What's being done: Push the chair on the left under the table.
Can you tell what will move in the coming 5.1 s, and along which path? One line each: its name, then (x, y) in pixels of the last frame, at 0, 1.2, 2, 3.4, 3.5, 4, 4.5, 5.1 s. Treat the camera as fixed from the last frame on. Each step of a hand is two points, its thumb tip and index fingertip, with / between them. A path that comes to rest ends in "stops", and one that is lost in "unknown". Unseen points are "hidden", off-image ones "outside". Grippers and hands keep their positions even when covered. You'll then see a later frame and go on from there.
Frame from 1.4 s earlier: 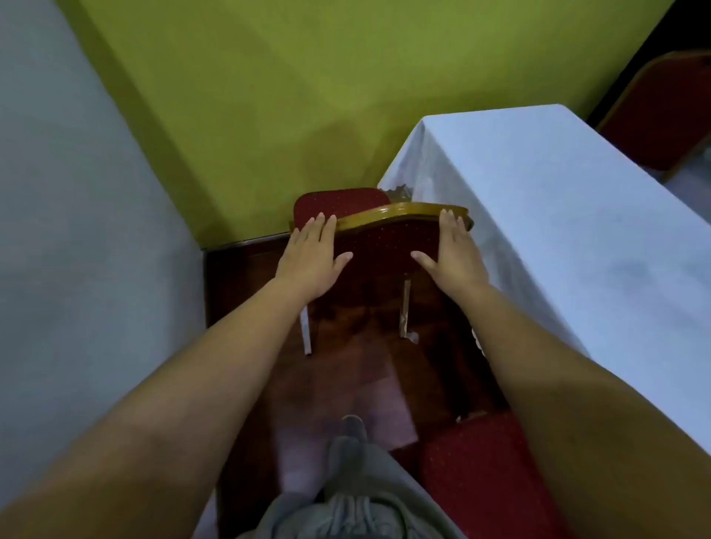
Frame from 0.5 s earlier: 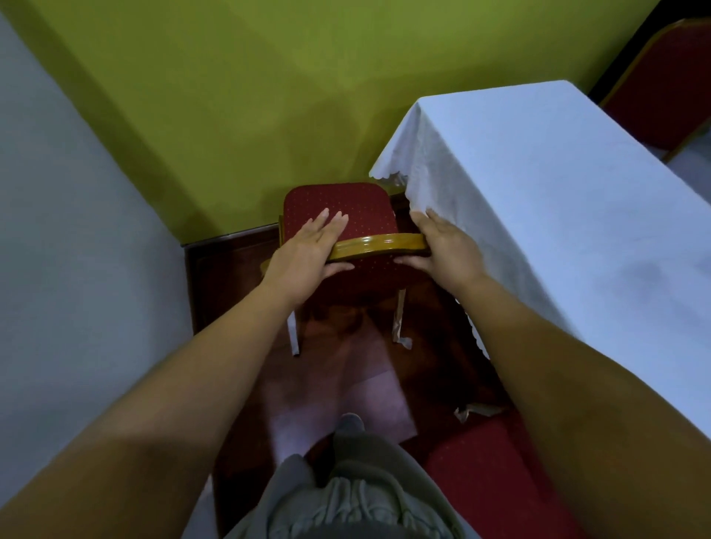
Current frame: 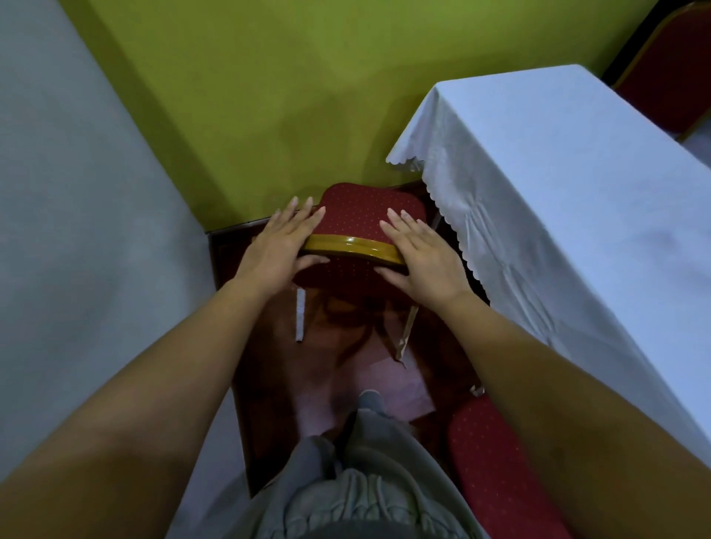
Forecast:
red padded chair with gold frame: (358, 253) (359, 279) (372, 249) (398, 193) (389, 191) (380, 181) (402, 157) (427, 141)
left hand: (324, 260)/(320, 207) (300, 227)/(276, 204) (322, 183)/(311, 164) (385, 144)/(382, 126) (379, 142)/(381, 126) (377, 129)/(383, 114) (402, 107)/(404, 95) (426, 92)/(427, 82)
right hand: (379, 265)/(388, 220) (365, 288)/(378, 241) (368, 254)/(384, 218) (412, 210)/(439, 181) (402, 211)/(430, 183) (393, 191)/(429, 169) (417, 160)/(450, 147) (441, 145)/(473, 130)

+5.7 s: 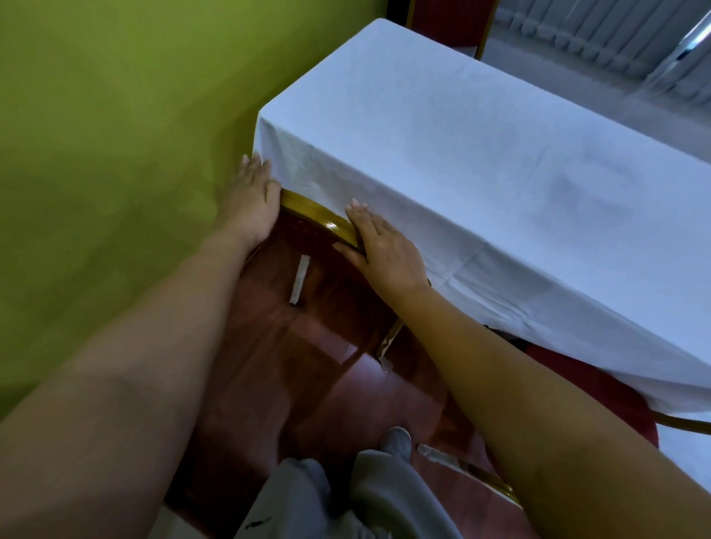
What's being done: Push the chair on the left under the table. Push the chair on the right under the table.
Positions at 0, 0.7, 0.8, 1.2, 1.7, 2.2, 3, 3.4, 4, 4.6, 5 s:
red padded chair with gold frame: (322, 239) (346, 248) (309, 228) stops
red padded chair with gold frame: (600, 395) (600, 395) (600, 395) (600, 395) (600, 395) (600, 395) (709, 511) (695, 490) (677, 488) (615, 468) (568, 475)
left hand: (270, 176)/(262, 157) (345, 239)/(319, 195) (364, 255)/(339, 210) (473, 374)/(458, 323) outside/(700, 499) outside outside outside outside outside outside
right hand: (338, 243)/(351, 204) (391, 309)/(404, 262) (409, 330)/(423, 284) (529, 431)/(546, 383) outside outside outside outside outside outside outside

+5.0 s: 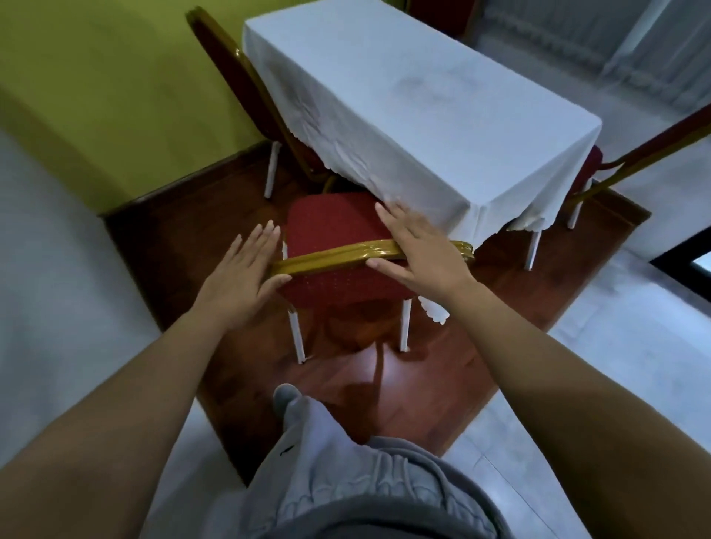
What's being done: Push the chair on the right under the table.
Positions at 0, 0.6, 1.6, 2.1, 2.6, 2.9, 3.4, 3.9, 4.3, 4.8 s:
red padded chair with gold frame: (347, 264) (342, 269) (323, 282) (326, 259) (335, 229) (337, 219) (336, 204) (335, 193) stops
left hand: (288, 272)/(277, 227) (284, 248)/(264, 217) (201, 255)/(183, 226) (222, 201)/(210, 178) (236, 140)/(234, 122) (244, 117)/(246, 104) (256, 106)/(255, 93) (272, 93)/(264, 77) stops
right hand: (370, 259)/(380, 204) (350, 274)/(363, 226) (296, 315)/(302, 270) (298, 261)/(307, 222) (283, 196)/(305, 164) (283, 174)/(311, 148) (283, 146)/(317, 122) (289, 128)/(325, 104) (302, 134)/(322, 110) (301, 132)/(320, 108)

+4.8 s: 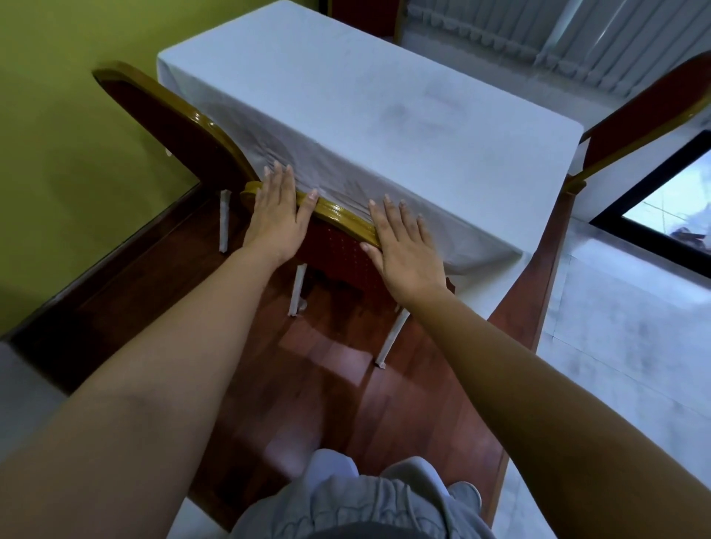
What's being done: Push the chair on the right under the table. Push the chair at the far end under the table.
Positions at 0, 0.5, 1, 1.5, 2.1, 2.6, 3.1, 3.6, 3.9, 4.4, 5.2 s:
red padded chair with gold frame: (605, 144) (605, 144) (605, 144) (605, 144) (605, 144) (605, 144) (605, 144) (596, 127) (595, 126) (597, 131) (587, 127)
left hand: (315, 192)/(286, 165) (370, 226)/(344, 188) (511, 282)/(489, 249) (625, 274)/(602, 244) (660, 164)/(646, 141) (662, 126)/(646, 108) (692, 103)/(675, 87) (708, 101)/(696, 81) outside/(704, 80) outside/(709, 79) outside/(700, 70)
right hand: (366, 241)/(378, 203) (426, 267)/(442, 230) (565, 291)/(573, 261) (686, 291)/(700, 266) (709, 180)/outside (704, 124)/outside outside outside outside outside outside

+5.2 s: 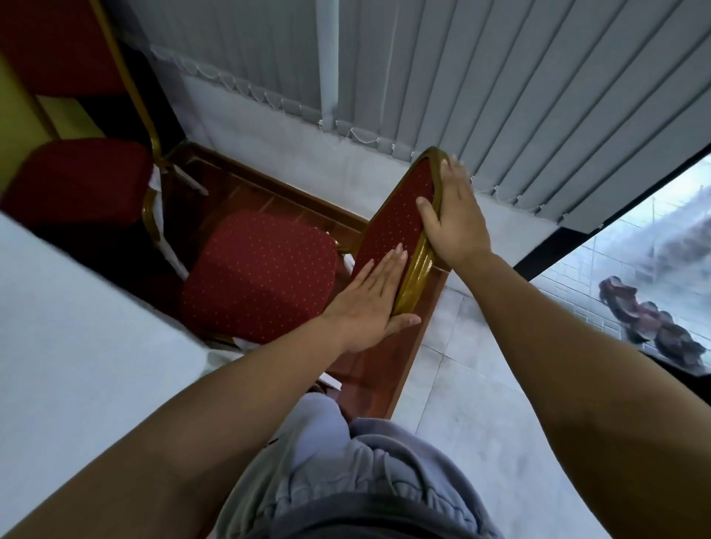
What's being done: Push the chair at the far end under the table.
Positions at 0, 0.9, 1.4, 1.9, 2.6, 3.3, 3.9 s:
red padded chair with gold frame: (333, 272) (306, 228) (320, 228) (314, 227) (280, 217) (290, 207) (291, 210)
left hand: (418, 313)/(401, 252) (379, 212)/(357, 168) (433, 182)/(400, 146) (428, 176)/(395, 137) (377, 157)/(343, 116) (392, 122)/(356, 96) (398, 104)/(358, 85)
right hand: (422, 194)/(447, 158) (361, 107)/(373, 82) (394, 91)/(395, 63) (377, 83)/(380, 55) (319, 68)/(320, 46) (332, 46)/(328, 23) (324, 36)/(315, 15)

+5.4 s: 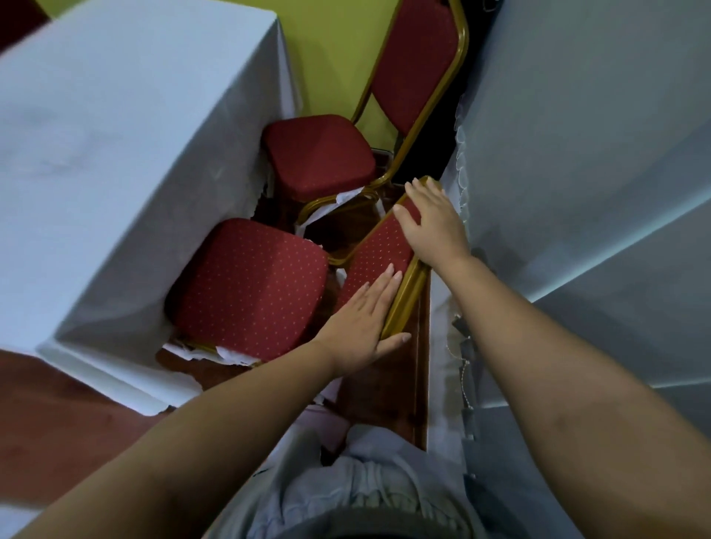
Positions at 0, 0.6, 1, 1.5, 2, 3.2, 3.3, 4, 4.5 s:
red padded chair with gold frame: (328, 289) (314, 274) (318, 270) (334, 273) (308, 262) (290, 197) (294, 199) (299, 196) (254, 191)
left hand: (410, 331)/(398, 271) (397, 306)/(385, 249) (397, 302)/(385, 246) (404, 312)/(395, 255) (359, 292)/(350, 241) (309, 195)/(275, 182) (311, 195)/(275, 185) (302, 190)/(267, 184) (234, 185)/(198, 179)
right hand: (398, 202)/(409, 180) (376, 184)/(389, 166) (389, 184)/(394, 169) (401, 193)/(416, 182) (348, 182)/(371, 159) (300, 149)/(279, 137) (304, 153)/(282, 139) (307, 148)/(280, 139) (249, 139)/(226, 132)

